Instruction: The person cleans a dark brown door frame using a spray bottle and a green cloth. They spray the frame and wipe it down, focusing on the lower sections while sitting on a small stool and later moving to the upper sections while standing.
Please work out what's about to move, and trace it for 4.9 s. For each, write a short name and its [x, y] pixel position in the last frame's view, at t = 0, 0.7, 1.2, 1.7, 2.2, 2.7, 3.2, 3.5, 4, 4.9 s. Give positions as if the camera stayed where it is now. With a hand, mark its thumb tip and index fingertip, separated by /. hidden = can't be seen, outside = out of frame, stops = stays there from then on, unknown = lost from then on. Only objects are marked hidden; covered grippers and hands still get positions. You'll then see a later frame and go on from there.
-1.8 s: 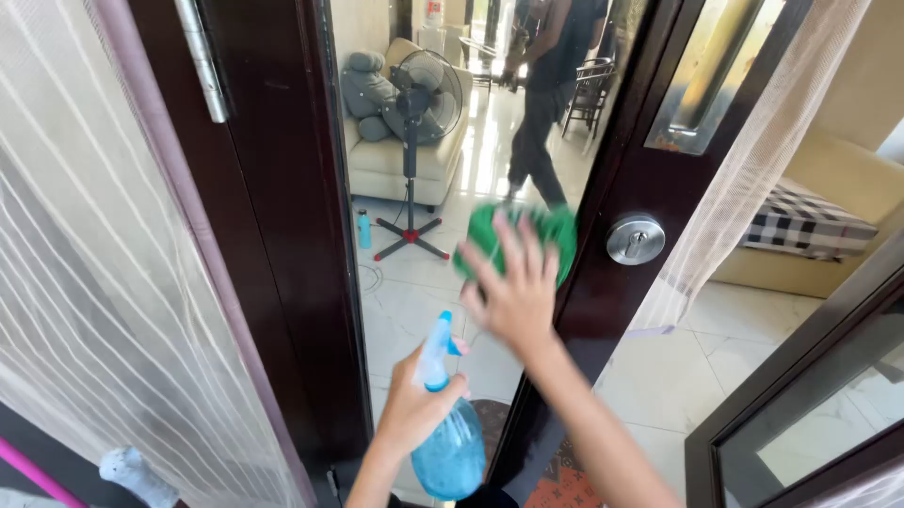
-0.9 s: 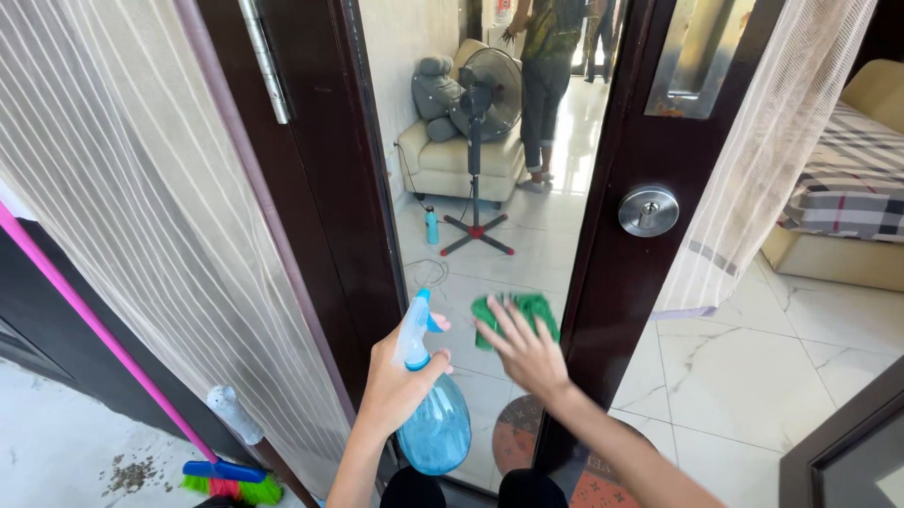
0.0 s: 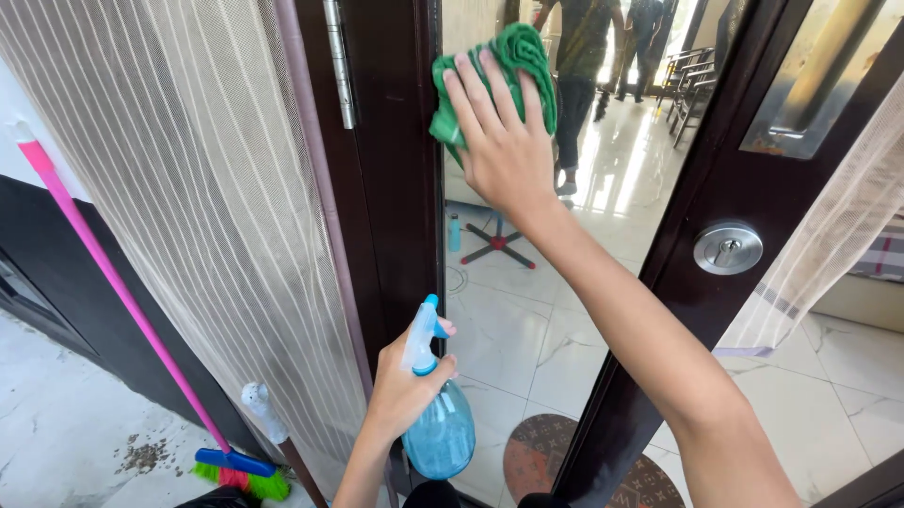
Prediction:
blue spray bottle: [435, 409] [454, 406] [464, 398] [467, 402] [445, 411] [424, 414] [431, 413] [436, 412] [433, 407] [377, 413]
green cloth: [494, 93] [534, 96] [597, 98] [610, 111] [490, 296] [471, 306] [561, 198] [528, 334] [565, 352] [424, 328]
left hand: [452, 358]/[447, 320] [470, 355]/[466, 318] [481, 350]/[479, 316] [484, 355]/[482, 321] [455, 361]/[448, 325] [436, 364]/[425, 321] [446, 364]/[438, 326] [451, 365]/[441, 315] [448, 359]/[436, 312] [386, 362]/[377, 333]
right hand: [452, 148]/[452, 80] [491, 143]/[491, 70] [531, 145]/[550, 71] [540, 148]/[571, 73] [490, 322]/[456, 296] [469, 334]/[438, 307] [527, 235]/[524, 181] [530, 356]/[494, 332] [546, 375]/[534, 336] [431, 352]/[398, 332]

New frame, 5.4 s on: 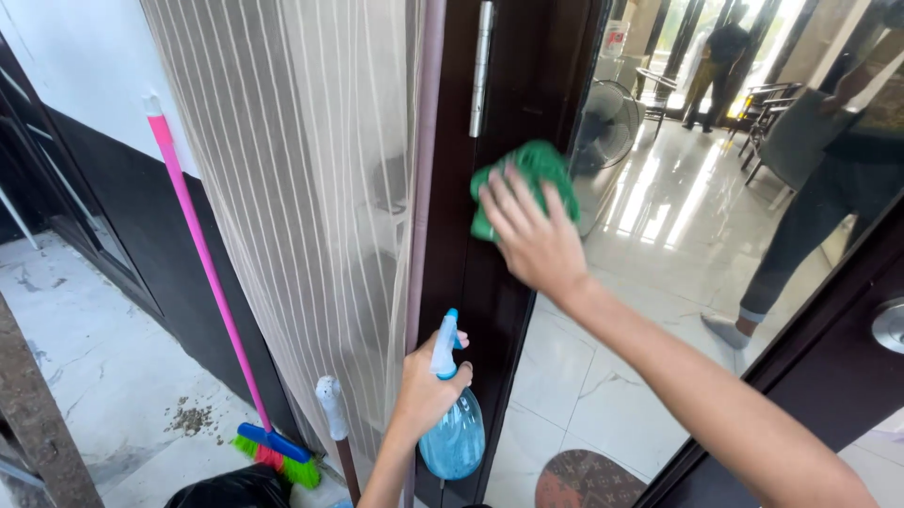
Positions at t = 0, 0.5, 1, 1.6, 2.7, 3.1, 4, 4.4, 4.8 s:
blue spray bottle: [451, 416] [452, 414] [418, 467] [449, 467] [489, 469] [507, 467] [513, 469] [520, 468] [526, 474]
green cloth: [524, 190] [530, 76] [499, 251] [572, 244] [551, 370] [574, 403] [678, 323] [632, 397] [715, 282]
left hand: [466, 363]/[463, 335] [471, 362]/[468, 336] [438, 414]/[433, 387] [467, 414]/[462, 384] [511, 419]/[508, 388] [529, 421]/[526, 390] [536, 423]/[535, 395] [543, 424]/[542, 395] [551, 429]/[550, 401]
right hand: [501, 241]/[485, 187] [489, 134]/[485, 65] [491, 284]/[468, 246] [556, 267]/[542, 224] [560, 386]/[523, 362] [577, 428]/[539, 398] [639, 337]/[650, 293] [601, 412]/[606, 372] [660, 302]/[682, 255]

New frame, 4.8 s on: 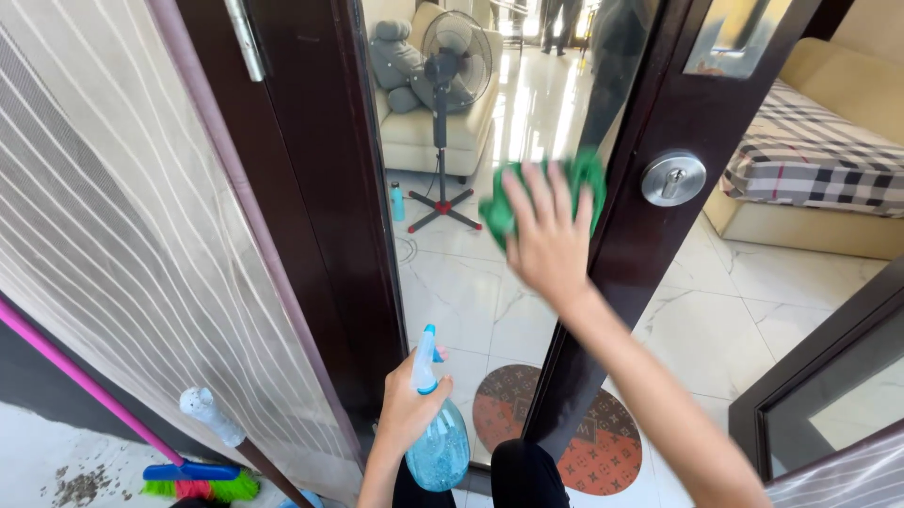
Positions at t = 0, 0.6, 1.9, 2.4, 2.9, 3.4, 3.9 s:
blue spray bottle: [435, 428] [423, 427] [417, 399] [403, 330] [394, 333] [421, 473] [408, 499]
green cloth: [545, 195] [517, 333] [446, 129] [437, 147] [520, 213] [541, 137] [495, 305]
left hand: [447, 377]/[442, 352] [438, 375]/[430, 345] [432, 352]/[425, 315] [430, 338]/[402, 293] [420, 341]/[397, 290] [434, 409]/[421, 375] [412, 438]/[389, 387]
right hand: [509, 227]/[510, 177] [499, 354]/[488, 322] [428, 186]/[402, 120] [419, 200]/[395, 130] [476, 241]/[484, 191] [490, 180]/[504, 110] [481, 325]/[464, 293]

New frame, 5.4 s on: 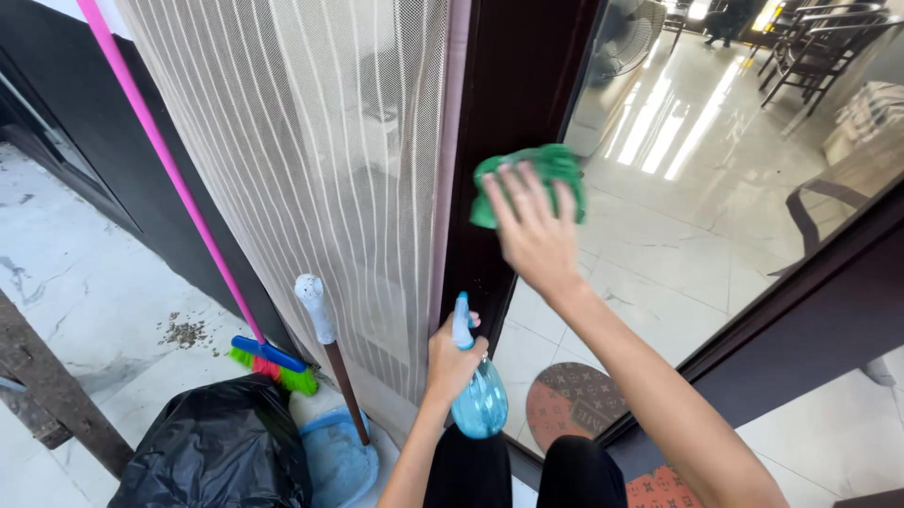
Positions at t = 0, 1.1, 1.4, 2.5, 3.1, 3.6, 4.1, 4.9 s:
blue spray bottle: [476, 384] [481, 416] [481, 409] [522, 417] [517, 414] [530, 414] [585, 440] [584, 445]
green cloth: [528, 186] [576, 265] [541, 312] [617, 373] [575, 332] [613, 355] [823, 291] [890, 310]
left hand: [481, 338]/[474, 316] [497, 366]/[489, 338] [499, 361]/[493, 333] [539, 372]/[534, 344] [533, 371]/[527, 341] [547, 376]/[542, 346] [610, 393]/[602, 361] [607, 399]/[604, 363]
right hand: [512, 219]/[494, 176] [572, 286]/[545, 255] [536, 338]/[513, 309] [612, 396]/[587, 353] [569, 355]/[543, 321] [606, 376]/[584, 336] [766, 326]/[745, 274] [781, 294]/[851, 278]

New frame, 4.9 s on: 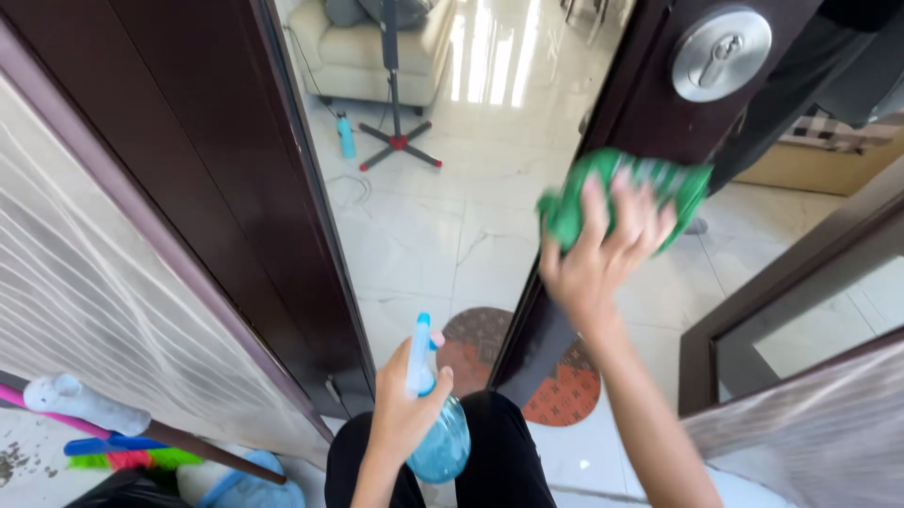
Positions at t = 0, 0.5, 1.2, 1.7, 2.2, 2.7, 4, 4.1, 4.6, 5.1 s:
blue spray bottle: [436, 421] [424, 429] [378, 469] [356, 426] [351, 466] [345, 410] [350, 472] [351, 465] [372, 460] [369, 464]
green cloth: [623, 202] [590, 236] [553, 290] [480, 277] [404, 264] [325, 250] [331, 308] [337, 259] [384, 310] [380, 296]
left hand: [445, 366]/[435, 332] [438, 378]/[426, 347] [389, 408]/[376, 372] [370, 410]/[356, 382] [353, 416]/[341, 393] [347, 365]/[339, 352] [348, 427]/[336, 407] [351, 424]/[339, 405] [373, 420]/[362, 402] [369, 422]/[358, 404]
right hand: [552, 213]/[589, 184] [541, 255]/[555, 229] [531, 310]/[519, 282] unknown

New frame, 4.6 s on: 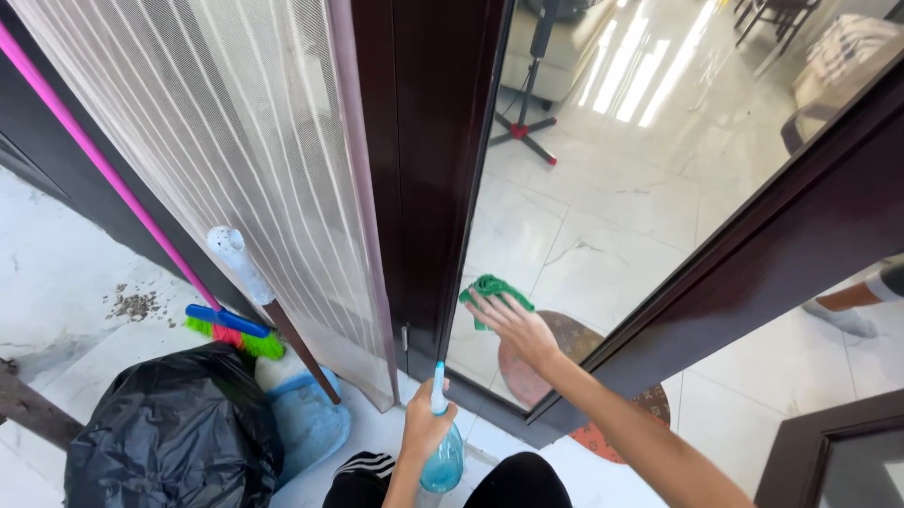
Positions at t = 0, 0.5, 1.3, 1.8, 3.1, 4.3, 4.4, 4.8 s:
green cloth: [494, 301] [496, 286] [547, 310] [576, 318] [518, 325] [609, 264] [580, 301] [626, 242]
right hand: [504, 324]/[467, 298] [486, 308]/[466, 275] [533, 340]/[513, 302] [552, 333]/[543, 299] [520, 342]/[488, 314] [560, 287]/[564, 249] [544, 319]/[544, 284] [574, 274]/[574, 234]

